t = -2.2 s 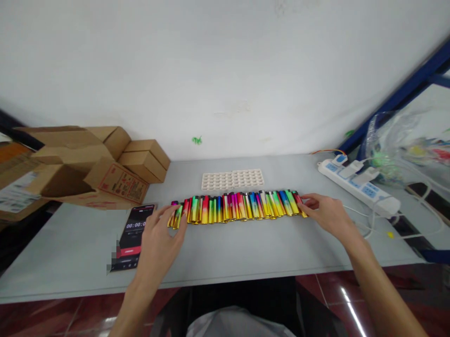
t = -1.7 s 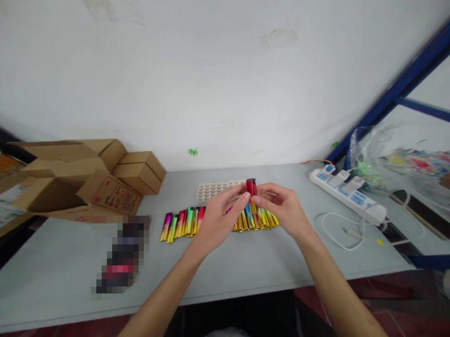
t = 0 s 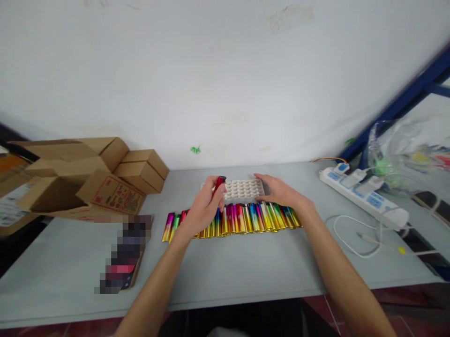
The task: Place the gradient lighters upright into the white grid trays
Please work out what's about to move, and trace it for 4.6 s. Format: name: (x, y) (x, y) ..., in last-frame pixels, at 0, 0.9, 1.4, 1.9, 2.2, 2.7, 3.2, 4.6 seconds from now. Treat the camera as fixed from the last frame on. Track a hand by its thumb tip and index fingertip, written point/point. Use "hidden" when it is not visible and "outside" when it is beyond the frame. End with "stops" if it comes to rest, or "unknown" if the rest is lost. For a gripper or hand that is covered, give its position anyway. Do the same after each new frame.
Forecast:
red-gold gradient lighter: (219, 185) (258, 175) (260, 175) (260, 175) (260, 175) (260, 175) (260, 175) hidden
green-gold gradient lighter: (296, 216) (296, 216) (296, 216) (304, 209) (276, 193) (227, 188) (223, 194) (262, 178)
left hand: (224, 186)/(226, 188) (262, 177)/(263, 175) (256, 178)/(255, 167) (231, 193)/(232, 189) (259, 198)/(261, 191) (237, 182)/(231, 195) (233, 190)/(224, 203) (263, 182)/(262, 179)
right hand: (258, 197)/(253, 174) (258, 198)/(258, 167) (299, 200)/(298, 195) (305, 213)/(304, 213) (275, 205)/(277, 201) (270, 173)/(272, 174) (273, 177)/(270, 173) (258, 198)/(259, 169)

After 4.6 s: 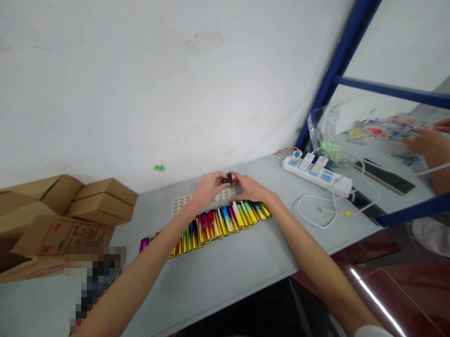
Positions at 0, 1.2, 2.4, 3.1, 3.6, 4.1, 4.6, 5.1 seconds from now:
green-gold gradient lighter: (266, 209) (266, 209) (265, 198) (186, 209) (185, 220) (188, 206) (225, 185) (229, 182)
left hand: (230, 185)/(230, 182) (232, 185)/(231, 178) (227, 185)/(224, 172) (193, 203)/(193, 216) (192, 212)/(187, 228) (195, 204)/(196, 209) (227, 187)/(227, 186) (234, 185)/(232, 182)
right hand: (232, 201)/(228, 174) (233, 199)/(230, 171) (260, 198)/(262, 198) (239, 180)/(242, 180) (242, 178)/(243, 179) (236, 193)/(235, 174) (232, 202)/(226, 176) (231, 201)/(227, 175)

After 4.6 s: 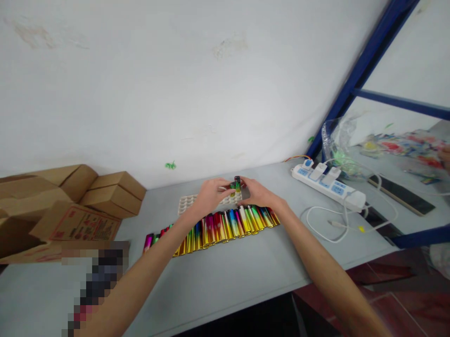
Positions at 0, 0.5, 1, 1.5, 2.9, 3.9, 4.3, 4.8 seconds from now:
blue-gold gradient lighter: (275, 216) (275, 216) (275, 216) (275, 211) (205, 207) (227, 193) (233, 189) (238, 188)
left hand: (236, 190)/(236, 189) (243, 188)/(241, 185) (244, 189)/(235, 183) (230, 200)/(227, 205) (213, 200)/(212, 216) unknown
right hand: (238, 205)/(235, 178) (238, 204)/(236, 177) (238, 205)/(236, 177) (266, 211)/(269, 206) (258, 190)/(260, 193) (246, 195)/(246, 182) (242, 204)/(237, 180) (240, 204)/(236, 180)

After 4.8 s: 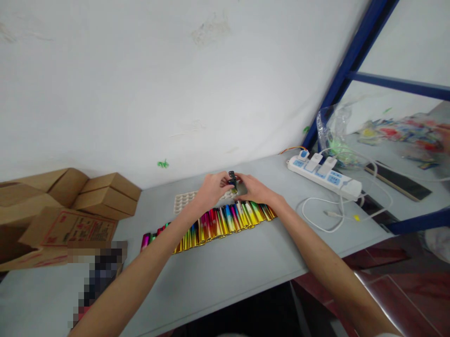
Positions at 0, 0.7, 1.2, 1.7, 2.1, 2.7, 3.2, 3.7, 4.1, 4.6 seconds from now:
red-gold gradient lighter: (273, 211) (273, 211) (271, 207) (236, 213) (194, 208) (190, 212) (195, 202) (227, 190) (230, 189) (233, 187)
left hand: (235, 187)/(233, 185) (235, 190)/(229, 186) (230, 201)/(226, 207) (238, 209)/(239, 204) (203, 203)/(207, 215) (200, 203)/(200, 217) (204, 198)/(205, 206) (235, 190)/(236, 189) (234, 192)/(233, 190) (237, 192)/(239, 184)
right hand: (236, 199)/(231, 176) (256, 183)/(256, 175) (271, 208)/(271, 201) (243, 220)/(246, 216) (249, 192)/(252, 193) (244, 179)/(245, 183) (249, 182)/(249, 185) (283, 197)/(278, 199) (284, 160)/(279, 163) (273, 208)/(269, 207)

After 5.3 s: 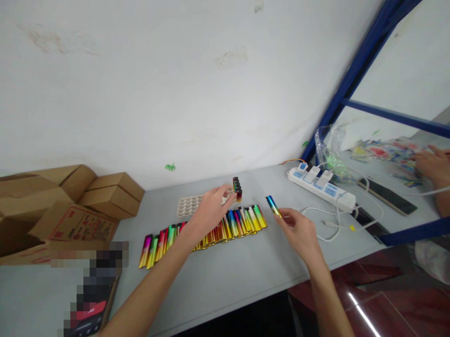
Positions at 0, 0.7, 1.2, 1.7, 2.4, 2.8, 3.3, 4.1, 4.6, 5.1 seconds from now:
blue-gold gradient lighter: (274, 208) (192, 195) (194, 213) (192, 212) (196, 220) (194, 219) (199, 207) (229, 182) stops
left hand: (237, 196)/(237, 190) (196, 192)/(202, 200) (204, 204)/(197, 222) (202, 206)/(206, 216) (207, 212)/(197, 229) (203, 212)/(196, 227) (206, 206)/(206, 213) (232, 183)/(230, 181) (233, 187)/(231, 181) (213, 195)/(213, 185)
right hand: (274, 215)/(274, 214) (233, 190)/(233, 174) (237, 181)/(236, 167) (250, 179)/(245, 172) (257, 180)/(252, 180) (252, 183)/(248, 184) (249, 187)/(246, 189) (252, 189)/(253, 192) (251, 208)/(258, 206) (257, 204)/(259, 205)

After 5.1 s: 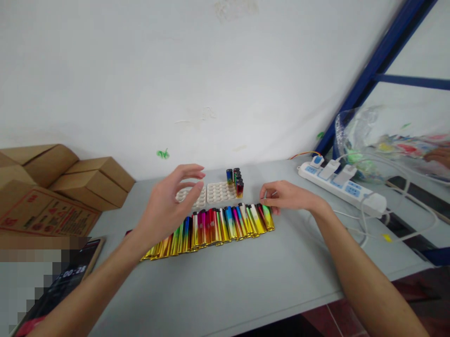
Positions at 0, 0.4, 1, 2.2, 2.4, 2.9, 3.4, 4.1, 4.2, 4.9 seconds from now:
green-gold gradient lighter: (269, 217) (226, 215) (196, 222) (193, 222) (193, 223) (195, 213) (223, 184) (230, 179) (230, 179) (223, 184)
left hand: (204, 185)/(205, 173) (231, 209)/(236, 217) (213, 212)/(197, 237) (209, 211)/(196, 234) (208, 214)/(197, 234) (209, 208)/(202, 225) (225, 180)/(225, 182) (232, 182)/(229, 176) (233, 182)/(228, 175) (224, 212)/(227, 217)
right hand: (261, 202)/(263, 202) (230, 206)/(233, 197) (251, 181)/(243, 181) (247, 188)/(243, 187) (247, 189)/(243, 187) (247, 187)/(243, 188) (250, 184)/(246, 186) (251, 187)/(249, 190) (252, 190)/(252, 193) (264, 208)/(261, 208)

